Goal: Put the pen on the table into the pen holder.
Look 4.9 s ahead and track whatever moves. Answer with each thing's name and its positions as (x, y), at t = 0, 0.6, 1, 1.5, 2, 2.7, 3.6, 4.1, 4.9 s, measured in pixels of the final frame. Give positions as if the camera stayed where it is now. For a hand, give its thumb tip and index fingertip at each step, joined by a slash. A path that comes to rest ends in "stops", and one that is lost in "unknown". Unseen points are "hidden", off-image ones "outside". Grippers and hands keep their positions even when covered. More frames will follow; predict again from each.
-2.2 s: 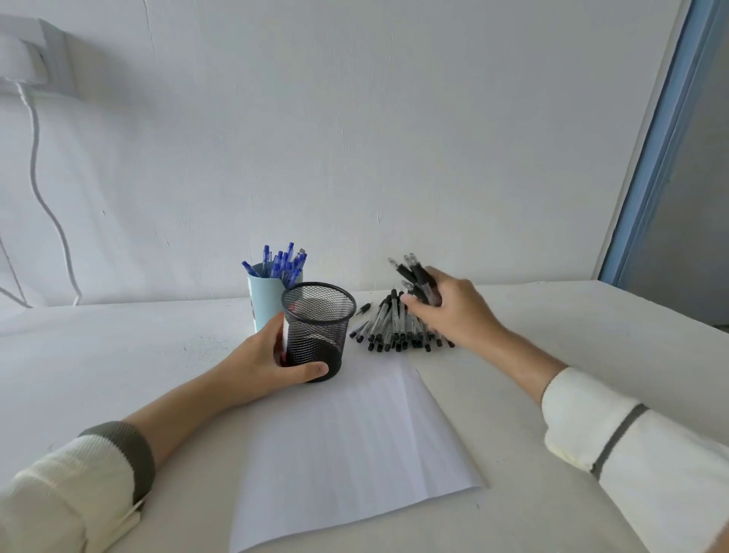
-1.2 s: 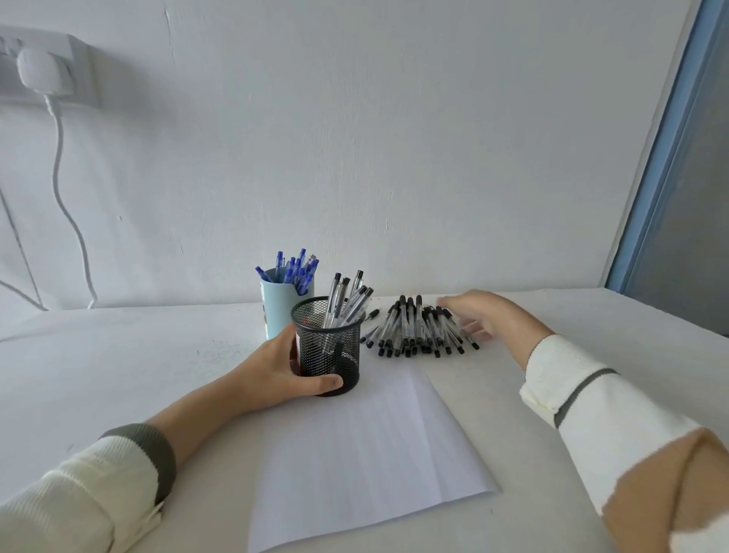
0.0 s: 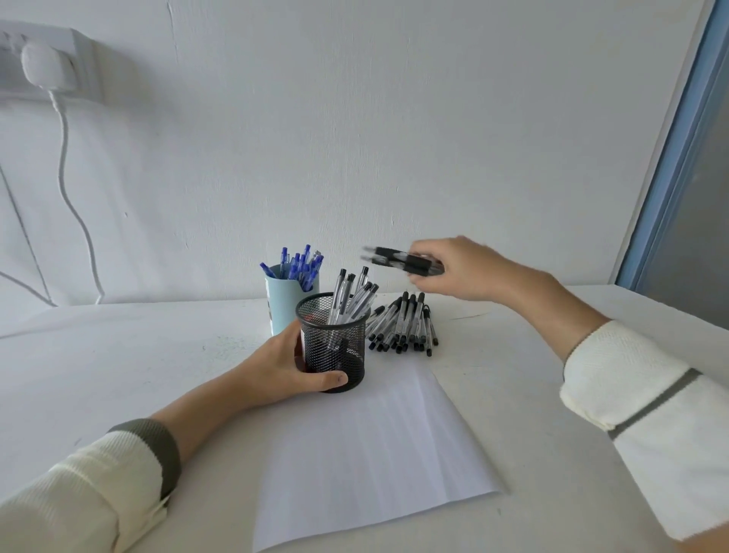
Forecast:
black mesh pen holder: (333, 344) (332, 347) (293, 352) (295, 352) (295, 353) (298, 352) (303, 354) stops
bunch of black pens: (416, 265) (325, 308) hidden hidden hidden hidden hidden hidden hidden
bunch of black pens: hidden hidden hidden (415, 325) (418, 325) (433, 266) (320, 266) (322, 297) hidden
left hand: (345, 379)/(335, 330) (345, 380)/(333, 326) (306, 390)/(297, 332) (308, 387)/(298, 330) (304, 385)/(298, 331) (316, 385)/(303, 329) (323, 384)/(304, 324) (331, 361)/(307, 313) (350, 313)/(279, 255)
right hand: (416, 279)/(415, 277) (363, 237)/(314, 231) (356, 321)/(341, 317) (463, 308)/(398, 288) (438, 331)/(404, 318) (415, 279)/(423, 272) (287, 256)/(310, 275) (307, 228)/(290, 230) (348, 224)/(340, 252)

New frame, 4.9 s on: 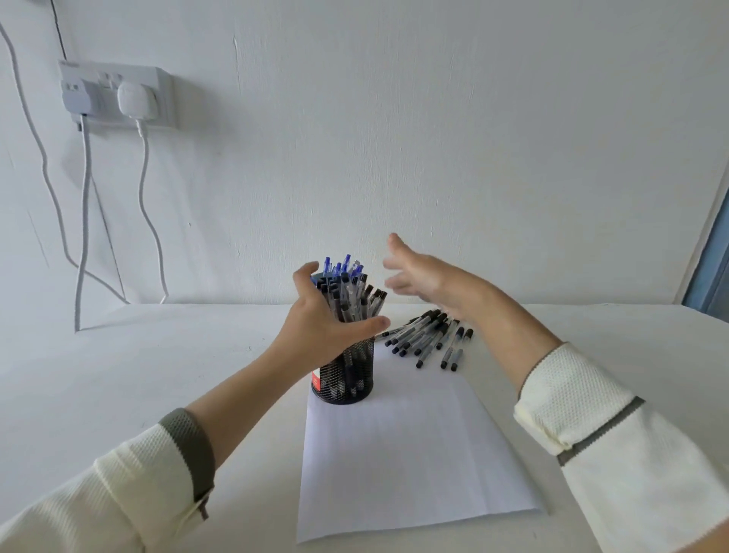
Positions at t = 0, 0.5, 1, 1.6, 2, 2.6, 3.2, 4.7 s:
bunch of black pens: (433, 336) (433, 336) (433, 336) (431, 341) (440, 337) (466, 301) (442, 252) (358, 300)
left hand: (387, 322)/(322, 264) (370, 330)/(344, 271) (371, 290)/(373, 265) (359, 325)/(317, 266) (370, 306)/(312, 261) (397, 303)/(379, 296) (375, 278)/(372, 292) (356, 323)/(310, 262)
right hand: (388, 236)/(380, 262) (380, 251)/(360, 263) (462, 324)/(420, 300) (443, 351)/(420, 329) (446, 351)/(438, 336) (447, 312)/(456, 297) (423, 203)/(427, 220) (356, 237)/(334, 241)

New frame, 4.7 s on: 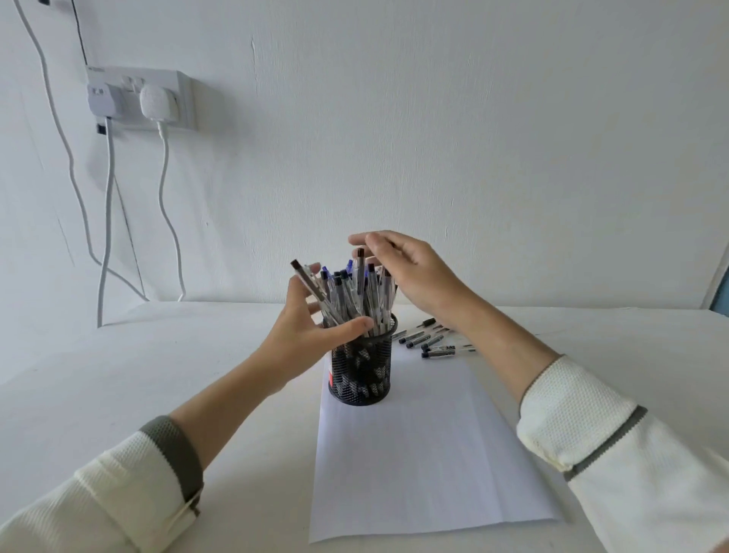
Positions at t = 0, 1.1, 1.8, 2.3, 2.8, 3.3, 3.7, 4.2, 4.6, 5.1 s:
black mesh pen holder: (360, 361) (360, 361) (360, 361) (365, 361) (408, 370) (403, 366) stops
bunch of black pens: (432, 339) (432, 339) (432, 339) (434, 336) (508, 294) (528, 316) (535, 316) (503, 255) (470, 240) (443, 263)
left hand: (369, 324)/(324, 262) (389, 317)/(364, 273) (374, 320)/(335, 247) (393, 358)/(331, 292) (412, 377)/(413, 325) (463, 316)/(391, 256) (409, 304)/(399, 275) (417, 294)/(403, 275) (431, 316)/(407, 276) (437, 335)/(390, 253)
right hand: (371, 238)/(348, 242) (381, 270)/(383, 286) (455, 349)/(403, 313) (440, 340)/(431, 328) (479, 288)/(473, 291) (477, 282)/(475, 292) (468, 272)/(467, 279) (456, 216)/(458, 222) (424, 199)/(427, 203) (388, 262)/(389, 282)

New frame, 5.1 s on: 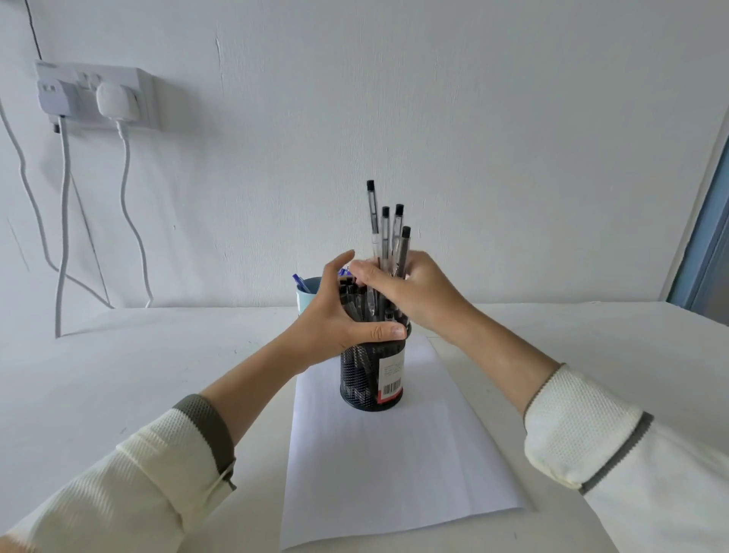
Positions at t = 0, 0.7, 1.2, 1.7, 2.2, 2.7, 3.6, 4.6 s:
bunch of black pens: (386, 265) (384, 286) hidden hidden hidden hidden hidden hidden
left hand: (406, 335)/(360, 255) (411, 299)/(371, 240) (384, 220)/(382, 196) (376, 295)/(375, 258) (414, 333)/(372, 283) (428, 318)/(358, 250) (402, 213)/(393, 210) (423, 279)/(398, 262)
right hand: (355, 263)/(358, 283) (376, 242)/(361, 249) (420, 213)/(393, 211) (411, 359)/(403, 284) (350, 378)/(376, 324) (370, 385)/(387, 335) (359, 385)/(377, 329) (359, 385)/(378, 328)

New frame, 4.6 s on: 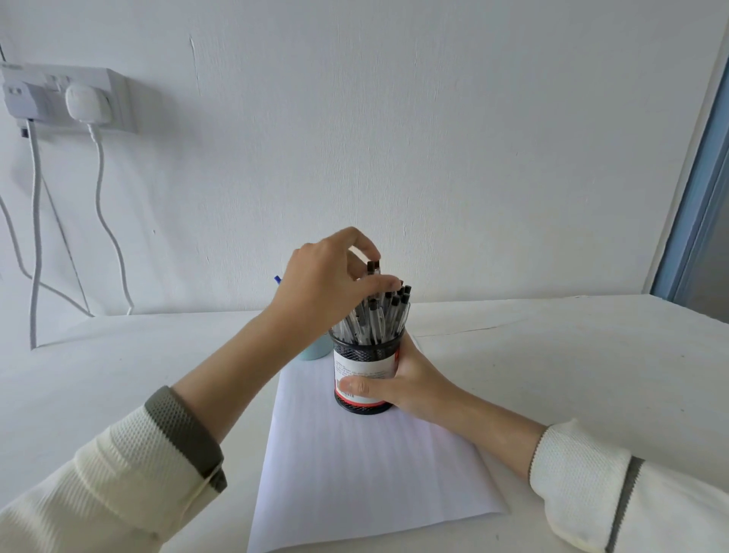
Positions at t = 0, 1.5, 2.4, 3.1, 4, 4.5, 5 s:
black mesh pen holder: (367, 371) (366, 371) (367, 371) (378, 366) (379, 363) (392, 332) (384, 326)
left hand: (402, 279)/(376, 262) (401, 260)/(412, 269) (412, 280)/(398, 273) (404, 325)/(394, 298) (404, 302)/(404, 273) (348, 406)/(350, 363) (330, 370)/(308, 335)
right hand: (342, 388)/(361, 329) (343, 389)/(362, 329) (341, 383)/(364, 331) (361, 379)/(358, 326) (353, 375)/(376, 321) (367, 343)/(394, 301) (361, 334)/(391, 299)

